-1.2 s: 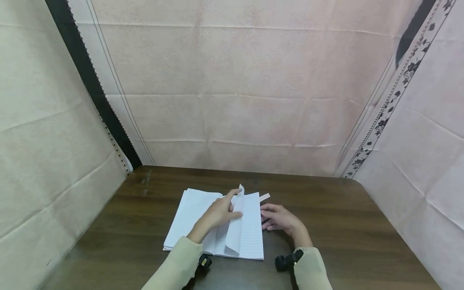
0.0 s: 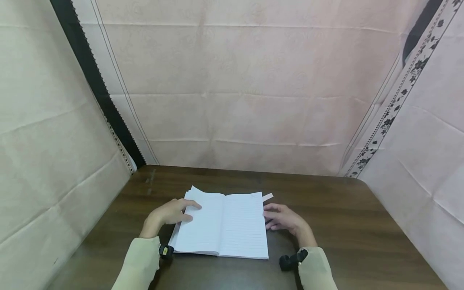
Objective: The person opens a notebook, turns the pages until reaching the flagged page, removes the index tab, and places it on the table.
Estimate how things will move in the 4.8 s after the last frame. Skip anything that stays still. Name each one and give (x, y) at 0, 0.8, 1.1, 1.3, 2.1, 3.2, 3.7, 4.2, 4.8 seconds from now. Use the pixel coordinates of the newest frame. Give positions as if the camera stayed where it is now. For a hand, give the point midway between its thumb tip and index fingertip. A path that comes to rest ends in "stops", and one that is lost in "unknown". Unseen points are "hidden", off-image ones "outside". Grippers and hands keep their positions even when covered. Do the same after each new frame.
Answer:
left hand: (195, 214) (189, 219) (194, 221) (203, 224) (245, 230) (252, 219) (249, 219) (251, 221) (243, 218)

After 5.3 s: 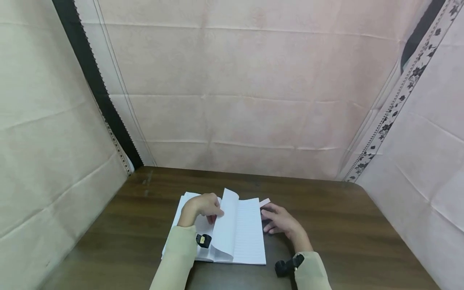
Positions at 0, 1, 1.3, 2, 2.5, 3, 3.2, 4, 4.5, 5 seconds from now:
left hand: (219, 218) (175, 236) (172, 237) (180, 228) (208, 230) (232, 237) (244, 237) (253, 231) (245, 228) (250, 229)

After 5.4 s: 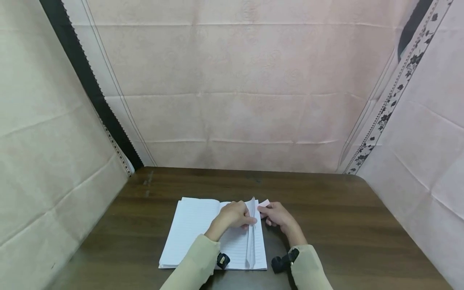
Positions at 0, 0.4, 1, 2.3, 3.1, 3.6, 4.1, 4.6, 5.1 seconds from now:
left hand: (250, 225) (242, 222) (222, 218) (187, 218) (199, 225) (228, 229) (252, 230) (256, 236) (253, 233)

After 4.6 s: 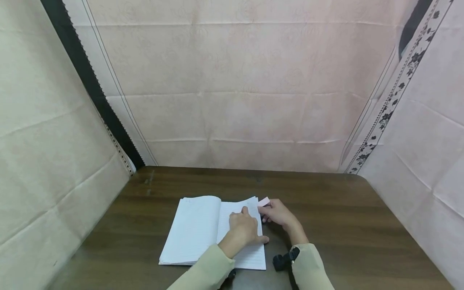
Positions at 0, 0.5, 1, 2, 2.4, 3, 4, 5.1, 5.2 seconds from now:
left hand: (256, 235) (253, 232) (242, 229) (231, 218) (213, 216) (184, 226) (187, 220) (240, 228) (244, 229)

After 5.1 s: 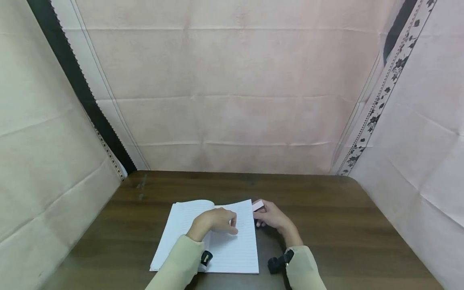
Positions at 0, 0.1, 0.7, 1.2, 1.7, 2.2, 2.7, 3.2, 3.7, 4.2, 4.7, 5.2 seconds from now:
left hand: (233, 231) (237, 232) (249, 230) (241, 229) (232, 226) (221, 224) (198, 225) (180, 228) (169, 229) (171, 228) (171, 224) (184, 217)

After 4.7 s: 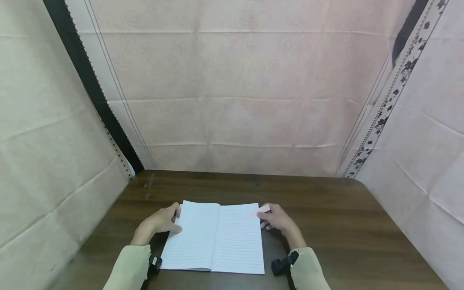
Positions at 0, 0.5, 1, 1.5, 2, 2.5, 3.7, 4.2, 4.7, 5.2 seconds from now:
pink index tab: (262, 210) (262, 210) (262, 210) (262, 210) (261, 210) (258, 212) (269, 210) (285, 222) stops
left hand: (178, 223) (190, 216) (208, 214) (244, 237) (246, 240) stops
right hand: (256, 214) (256, 213) (256, 213) (257, 210) (255, 211) (253, 213) (265, 212) (283, 223) (288, 225) (287, 224)

